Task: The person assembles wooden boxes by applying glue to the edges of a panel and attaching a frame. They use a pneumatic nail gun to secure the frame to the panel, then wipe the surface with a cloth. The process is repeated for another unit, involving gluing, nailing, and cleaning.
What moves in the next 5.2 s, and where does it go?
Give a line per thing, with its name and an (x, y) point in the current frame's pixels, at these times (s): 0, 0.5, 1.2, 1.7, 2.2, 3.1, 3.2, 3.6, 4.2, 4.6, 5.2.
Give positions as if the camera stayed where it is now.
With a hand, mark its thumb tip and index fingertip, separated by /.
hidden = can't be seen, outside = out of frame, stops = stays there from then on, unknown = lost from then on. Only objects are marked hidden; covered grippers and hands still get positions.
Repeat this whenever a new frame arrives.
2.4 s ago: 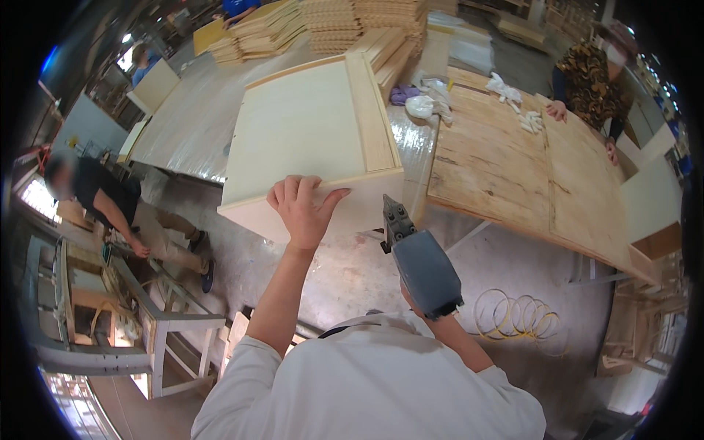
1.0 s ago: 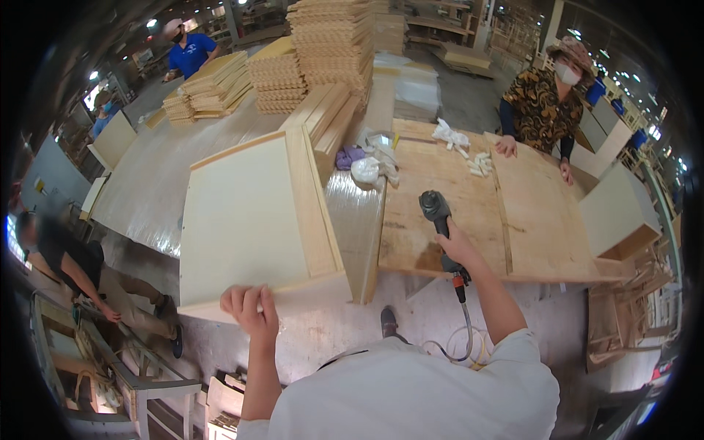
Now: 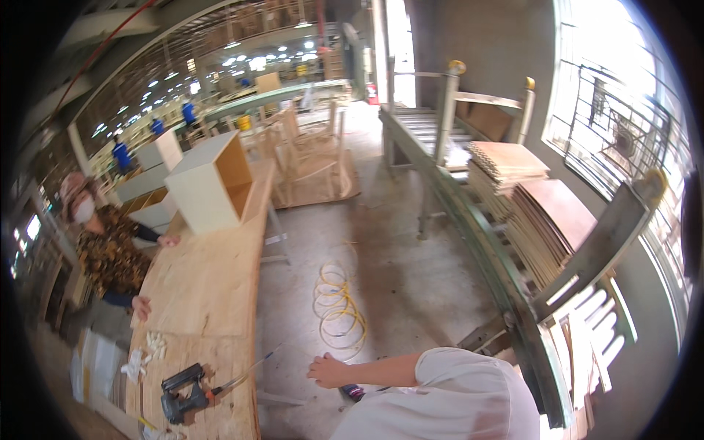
wooden drawer box: hidden hidden outside outside outside outside outside hidden (160, 296) (182, 278) (180, 268)
right hand: (319, 383)/(311, 376) (389, 374)/(381, 370) (377, 389)/(370, 387) (294, 409)/(287, 409) (159, 432)/(157, 433) unknown

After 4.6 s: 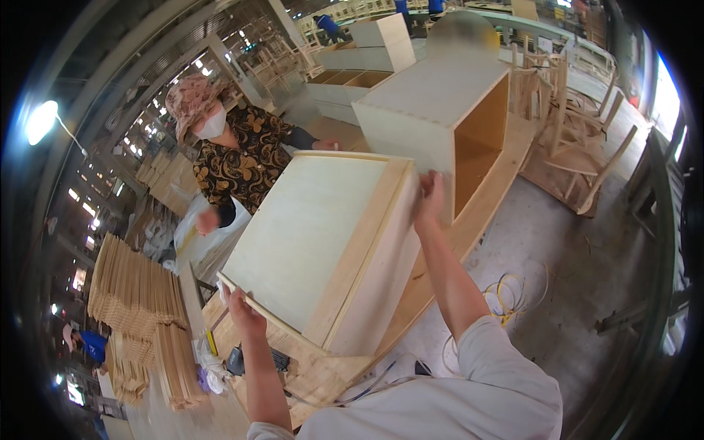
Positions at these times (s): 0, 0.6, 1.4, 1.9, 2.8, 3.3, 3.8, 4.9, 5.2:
wooden drawer box: (324, 253) (329, 238) stops
off-white cloth rag: (215, 368) (215, 368) (215, 368) (215, 368) (211, 364) (205, 370) stops
left hand: (238, 294)/(228, 278) (190, 405)/(190, 374) outside outside (210, 389)/(210, 388) (203, 395)/(205, 393) (205, 376)/(209, 373) stops
right hand: (440, 179)/(434, 174) (449, 270)/(438, 276) (313, 404)/(309, 400) (212, 374)/(210, 369) (210, 341)/(210, 345) (200, 355)/(199, 355) (199, 377)/(196, 373) (212, 381)/(211, 374) (215, 378)/(217, 375)

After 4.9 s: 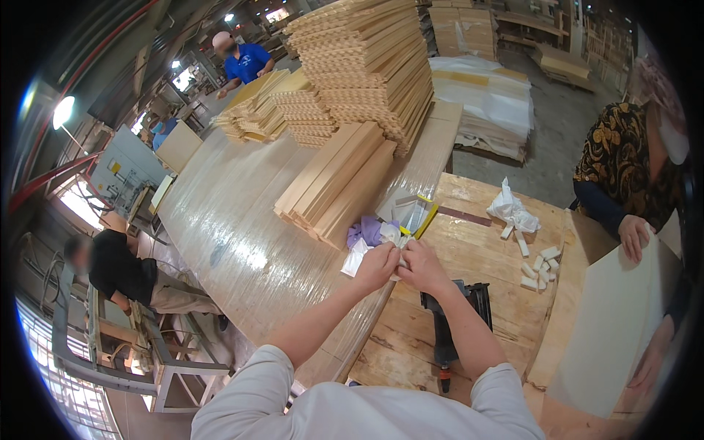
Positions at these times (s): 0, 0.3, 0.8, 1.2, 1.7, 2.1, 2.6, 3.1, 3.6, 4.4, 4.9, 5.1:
off-white cloth rag: (396, 244) (398, 251) (389, 259) (399, 246) (401, 251) (394, 247) (396, 246) (385, 246) (396, 229) (409, 219) (397, 236) (396, 232)
left hand: (399, 251)/(394, 252) (399, 258)/(396, 261) (387, 223)/(400, 228) (349, 227)/(386, 216) (363, 226)/(385, 227) (355, 224)/(373, 226) (364, 221)/(380, 228) (346, 210)/(369, 199) (353, 211)/(386, 204) (333, 217)/(376, 209) (374, 223)/(388, 214) (399, 278)/(391, 228)
right hand: (397, 267)/(404, 258) (402, 267)/(406, 262) (396, 257)/(393, 258) (398, 239)/(393, 230) (373, 244)/(369, 234) (368, 246)/(364, 231) (374, 244)/(371, 229) (354, 257)/(362, 239) (370, 236)/(367, 230) (406, 219)/(391, 213) (380, 227)/(378, 215) (391, 219)/(378, 220)

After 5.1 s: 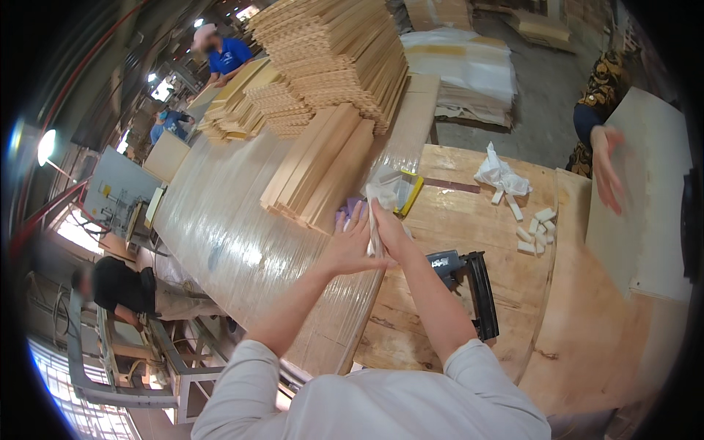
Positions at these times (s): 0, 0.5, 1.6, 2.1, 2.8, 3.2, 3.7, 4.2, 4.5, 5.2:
off-white cloth rag: (382, 209) (383, 226) (388, 208) (375, 211) (380, 210) (372, 220) (370, 208) (378, 215) stops
left hand: (390, 256)/(376, 206) (371, 240)/(372, 211) (374, 196)/(380, 197) (361, 183)/(382, 181) (378, 225)/(379, 206) (304, 247)/(336, 233) (281, 256)/(322, 233) unknown
right hand: (374, 197)/(363, 199) (351, 222)/(357, 223) (384, 184)/(370, 190) (380, 200)/(367, 189) (387, 184)/(367, 192) (364, 216)/(370, 203) (370, 234)/(374, 218) (409, 260)/(361, 269) (379, 298)/(336, 300) (397, 340)/(407, 322)

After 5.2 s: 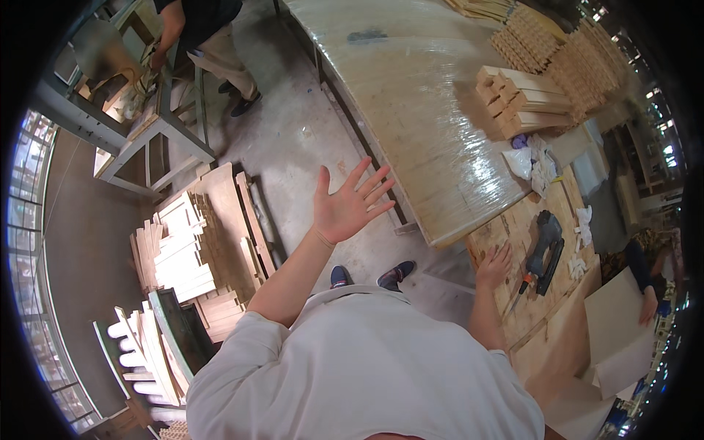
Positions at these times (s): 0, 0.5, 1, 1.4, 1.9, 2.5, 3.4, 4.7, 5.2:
left hand: (328, 167)/(374, 160) (389, 252)/(413, 225) (351, 267)/(353, 247) (325, 261)/(319, 253) (347, 245)/(339, 243) (314, 254)/(303, 253) (330, 233)/(327, 232) (329, 268)/(322, 263) (390, 266)/(388, 263)
right hand: (492, 246)/(508, 239) (491, 244)/(505, 240) (484, 243)/(500, 237) (484, 245)/(501, 241) (483, 242)/(500, 239) (486, 243)/(502, 240) (486, 244)/(503, 240) (485, 245)/(502, 237) (575, 283)/(571, 249)

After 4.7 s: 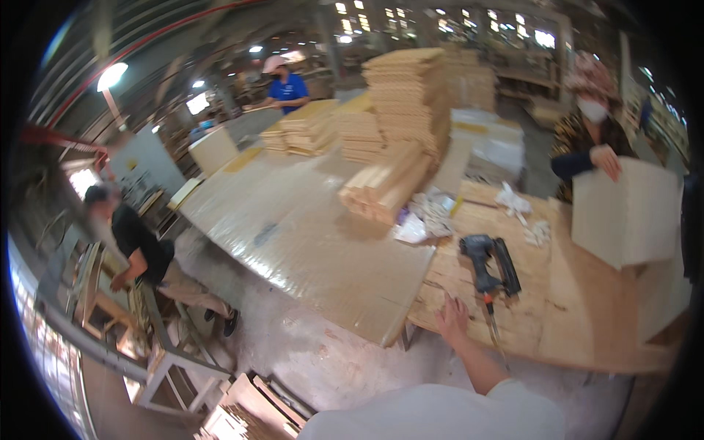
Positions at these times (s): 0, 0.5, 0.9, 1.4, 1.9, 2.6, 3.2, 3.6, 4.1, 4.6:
left hand: (341, 407)/(336, 407) (379, 379)/(380, 378) (408, 321)/(426, 315) (367, 331)/(399, 319) (356, 341)/(372, 339) (318, 362)/(324, 361) (259, 348)/(264, 346) (213, 344)/(219, 342) (207, 299)/(211, 297) (274, 285)/(263, 273)
right hand: (436, 311)/(447, 292) (511, 264)/(474, 252) (476, 285)/(437, 276) (367, 382)/(352, 342) (389, 362)/(381, 334) (443, 318)/(446, 295) (445, 317)/(447, 296) (447, 315)/(449, 297) (422, 307)/(423, 291) (461, 343)/(470, 333)

